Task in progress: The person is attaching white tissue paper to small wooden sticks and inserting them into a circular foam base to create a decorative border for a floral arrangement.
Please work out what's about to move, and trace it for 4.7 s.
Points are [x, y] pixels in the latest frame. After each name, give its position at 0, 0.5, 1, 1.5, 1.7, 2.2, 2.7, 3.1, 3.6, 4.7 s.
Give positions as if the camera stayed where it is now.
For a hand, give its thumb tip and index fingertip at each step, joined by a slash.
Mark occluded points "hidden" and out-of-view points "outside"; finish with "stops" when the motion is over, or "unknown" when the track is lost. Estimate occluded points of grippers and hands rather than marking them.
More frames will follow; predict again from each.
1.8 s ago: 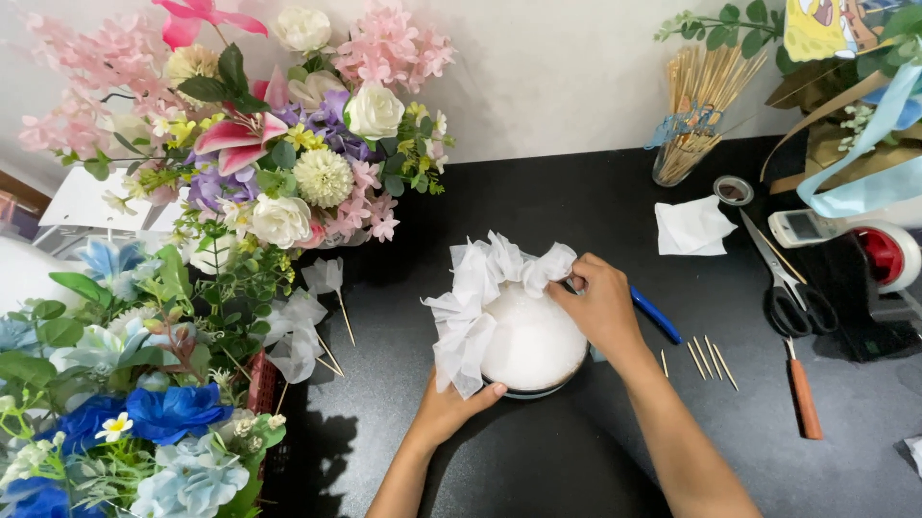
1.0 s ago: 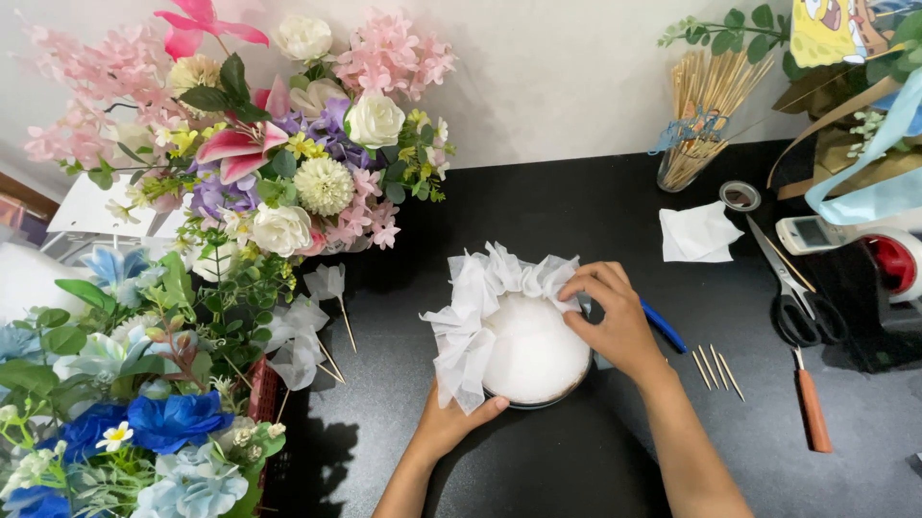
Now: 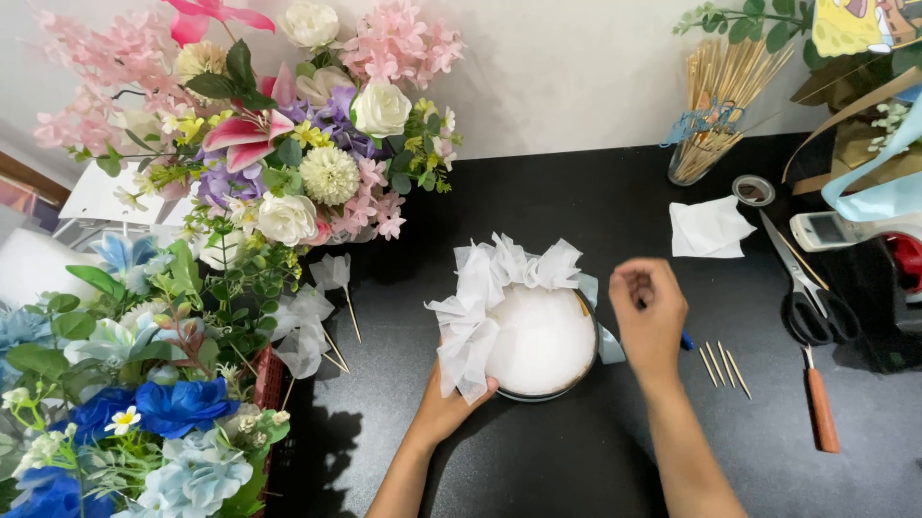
round white foam base in a box: [539, 340] [535, 365] [533, 367] [526, 348] [539, 339] [537, 338] [552, 329] stops
white tissue tuft on a stick: [333, 273] [333, 273] [333, 273] [333, 273] [333, 273] [333, 273] [333, 273] [333, 273] [331, 282] [472, 295]
left hand: [496, 380]/[475, 330] [502, 387]/[475, 324] [503, 391]/[478, 324] [505, 392]/[466, 320] [509, 390]/[456, 315] [488, 373]/[446, 312] [320, 361]/[331, 345] [274, 369]/[295, 371] [289, 364]/[311, 370] [473, 369]/[480, 355]
right hand: [618, 278]/[616, 275] [489, 318]/[502, 325] [493, 327]/[490, 309] [533, 316]/[488, 300] [589, 307]/[572, 304] [582, 305]/[574, 292] [571, 343]/[560, 340] [370, 384]/[348, 378] [369, 316]/[363, 311] [469, 391]/[465, 371]

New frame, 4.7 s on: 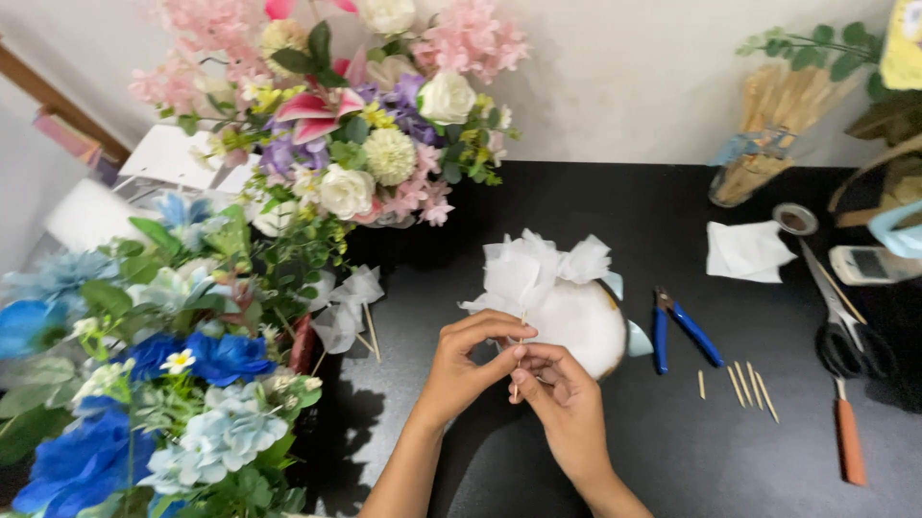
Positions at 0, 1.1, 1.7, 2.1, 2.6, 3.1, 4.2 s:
blue-handled cutting pliers: [676, 327] [711, 320] [620, 364] [617, 367] [618, 370] [615, 373] [662, 311]
white tissue tuft on a stick: [521, 282] [557, 253] [585, 262] [589, 268] [591, 270] [594, 276] [577, 273]
left hand: [526, 347]/[534, 334] [575, 337]/[577, 290] [585, 353]/[590, 303] [585, 357]/[594, 309] [586, 359]/[595, 311] [588, 366]/[601, 320] [586, 365]/[586, 305]
right hand: [516, 370]/[512, 352] [688, 339]/[716, 306] [599, 368]/[605, 349] [593, 371]/[603, 371] [594, 376]/[606, 372] [587, 380]/[610, 384] [644, 318]/[673, 303]

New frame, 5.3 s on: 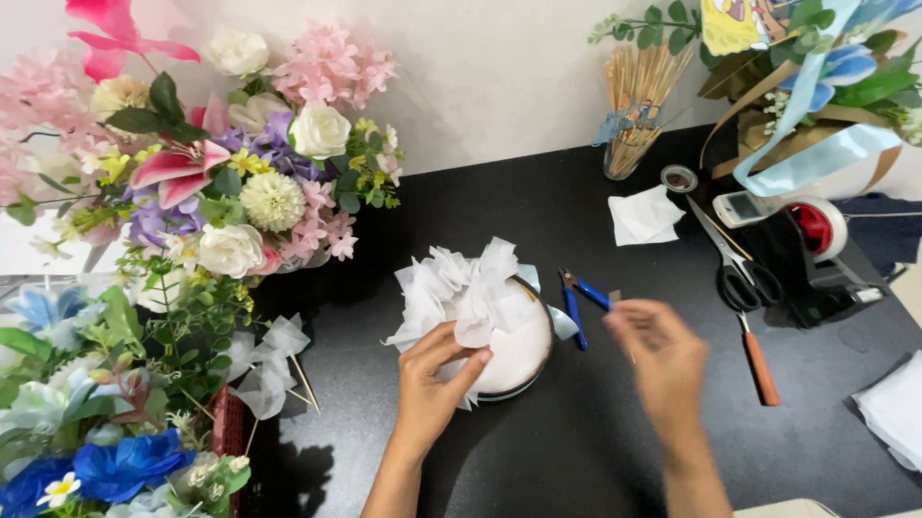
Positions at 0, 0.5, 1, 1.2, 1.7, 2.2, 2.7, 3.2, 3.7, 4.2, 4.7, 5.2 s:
round white foam base in a box: [510, 345] [510, 345] [510, 345] [510, 345] [510, 345] [481, 330] [488, 337] [488, 334] [495, 333] stops
white tissue tuft on a stick: [487, 302] [492, 296] [515, 316] [579, 260] [550, 262] [539, 264] [526, 264] stops
left hand: [489, 352]/[490, 343] [493, 352]/[490, 344] [494, 351]/[483, 341] [448, 342]/[446, 336] [386, 308]/[379, 283] [439, 325]/[424, 294] [448, 332]/[431, 301] [446, 331]/[427, 300] [450, 332]/[435, 303] [418, 324]/[418, 313] stops
right hand: [610, 321]/[612, 307] [661, 327]/[660, 331] [501, 343]/[503, 337] [540, 282]/[537, 279] [515, 279]/[524, 278] [509, 276]/[514, 272] [501, 287]/[508, 285] [491, 280]/[515, 288] [497, 285]/[504, 286] [519, 277]/[526, 261] [538, 238]/[513, 249] [528, 258]/[526, 246]

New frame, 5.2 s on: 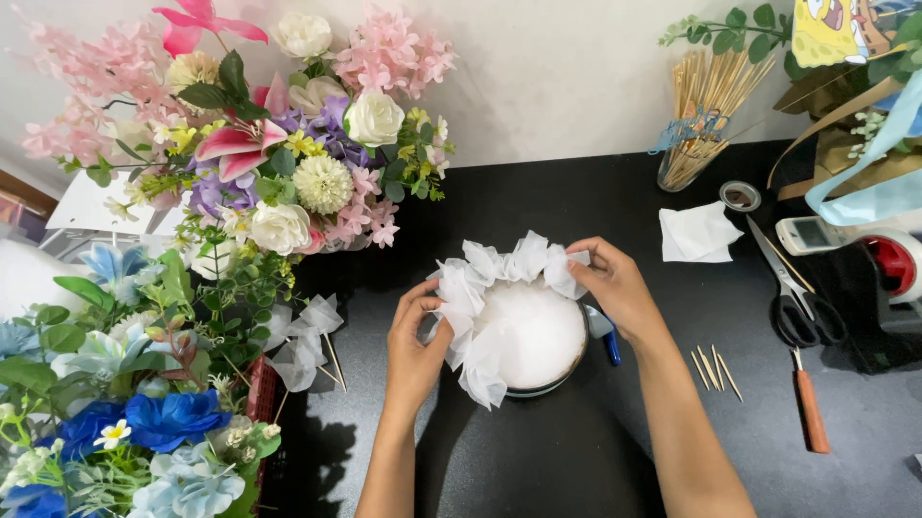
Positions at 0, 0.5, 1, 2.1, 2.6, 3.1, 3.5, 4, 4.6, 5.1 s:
blue-handled cutting pliers: [612, 342] [612, 342] [612, 342] [612, 342] [612, 342] [612, 342] [612, 342] [619, 310] [663, 318] [562, 388]
white tissue tuft on a stick: [321, 315] [321, 315] [321, 315] [321, 315] [331, 306] [421, 342] [522, 283] [506, 283] [498, 279] [509, 281]
left hand: [447, 320]/[450, 309] [449, 317]/[452, 309] [395, 300]/[400, 292] [197, 345]/[225, 331] [237, 328]/[262, 319] [334, 336]/[340, 336] [513, 373]/[517, 355] [514, 360]/[522, 336] [514, 364]/[513, 320] [521, 379]/[523, 328]
right hand: [570, 266]/[569, 253] [563, 241]/[547, 253] [614, 299]/[610, 284] [342, 374]/[347, 373] [354, 346]/[355, 345] [410, 438]/[410, 423] [519, 383]/[522, 374] [603, 350]/[642, 303] [647, 339]/[641, 303] [542, 401]/[539, 377]

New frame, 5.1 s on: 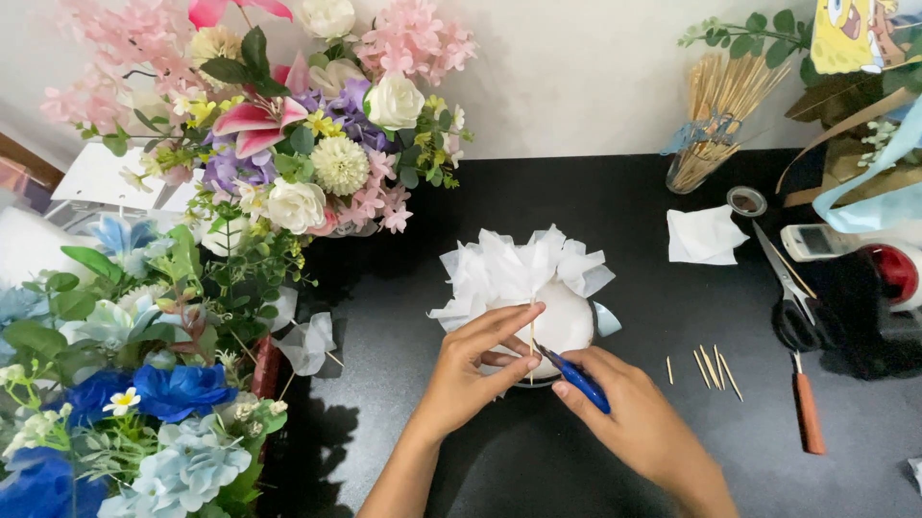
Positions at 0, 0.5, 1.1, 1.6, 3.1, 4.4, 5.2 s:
blue-handled cutting pliers: [573, 374] [573, 372] [571, 370] [572, 371] [648, 292] [676, 302] [676, 302]
white tissue tuft on a stick: [524, 268] [522, 269] [527, 267] [530, 267] [511, 271] [542, 269] [556, 295]
short wooden stick offcut: hidden hidden hidden hidden hidden [712, 341] [698, 368]
left hand: [536, 362]/[541, 312] [536, 362]/[540, 312] [537, 363]/[542, 312] [538, 361]/[542, 312] [539, 360]/[540, 309] [540, 346]/[551, 322] [532, 348]/[523, 354]
right hand: [554, 385]/[551, 364] [555, 386]/[561, 368] [556, 384]/[560, 366] [558, 387]/[564, 367] [626, 301]/[662, 282] [707, 356]/[711, 343] [530, 337]/[530, 326]

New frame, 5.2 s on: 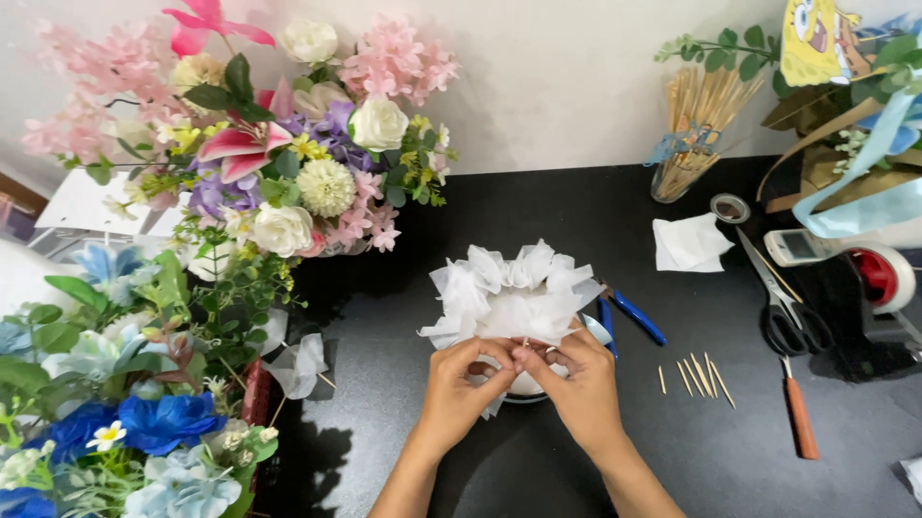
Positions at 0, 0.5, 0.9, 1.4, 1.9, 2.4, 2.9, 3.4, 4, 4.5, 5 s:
white tissue tuft on a stick: [539, 315] [612, 292] [614, 302] [608, 293] [583, 276] [580, 278] [578, 279] [576, 281] [580, 294] stops
left hand: [520, 365]/[512, 372] [427, 306]/[419, 290] [535, 316]/[551, 247] [558, 297]/[571, 257] [558, 280]/[566, 251] [557, 278]/[560, 250] [554, 276]/[554, 247] [555, 280]/[556, 252] [393, 269]/[400, 271] [288, 350]/[292, 349] [303, 352]/[305, 351]
right hand: [518, 354]/[519, 342] [573, 302]/[578, 299] [566, 309]/[579, 306] [582, 305]/[591, 293] [575, 302]/[581, 305] [563, 308]/[574, 316] [562, 306]/[575, 317] [561, 311]/[588, 314] [575, 334]/[586, 320] [574, 325]/[587, 299] [522, 316]/[504, 286]

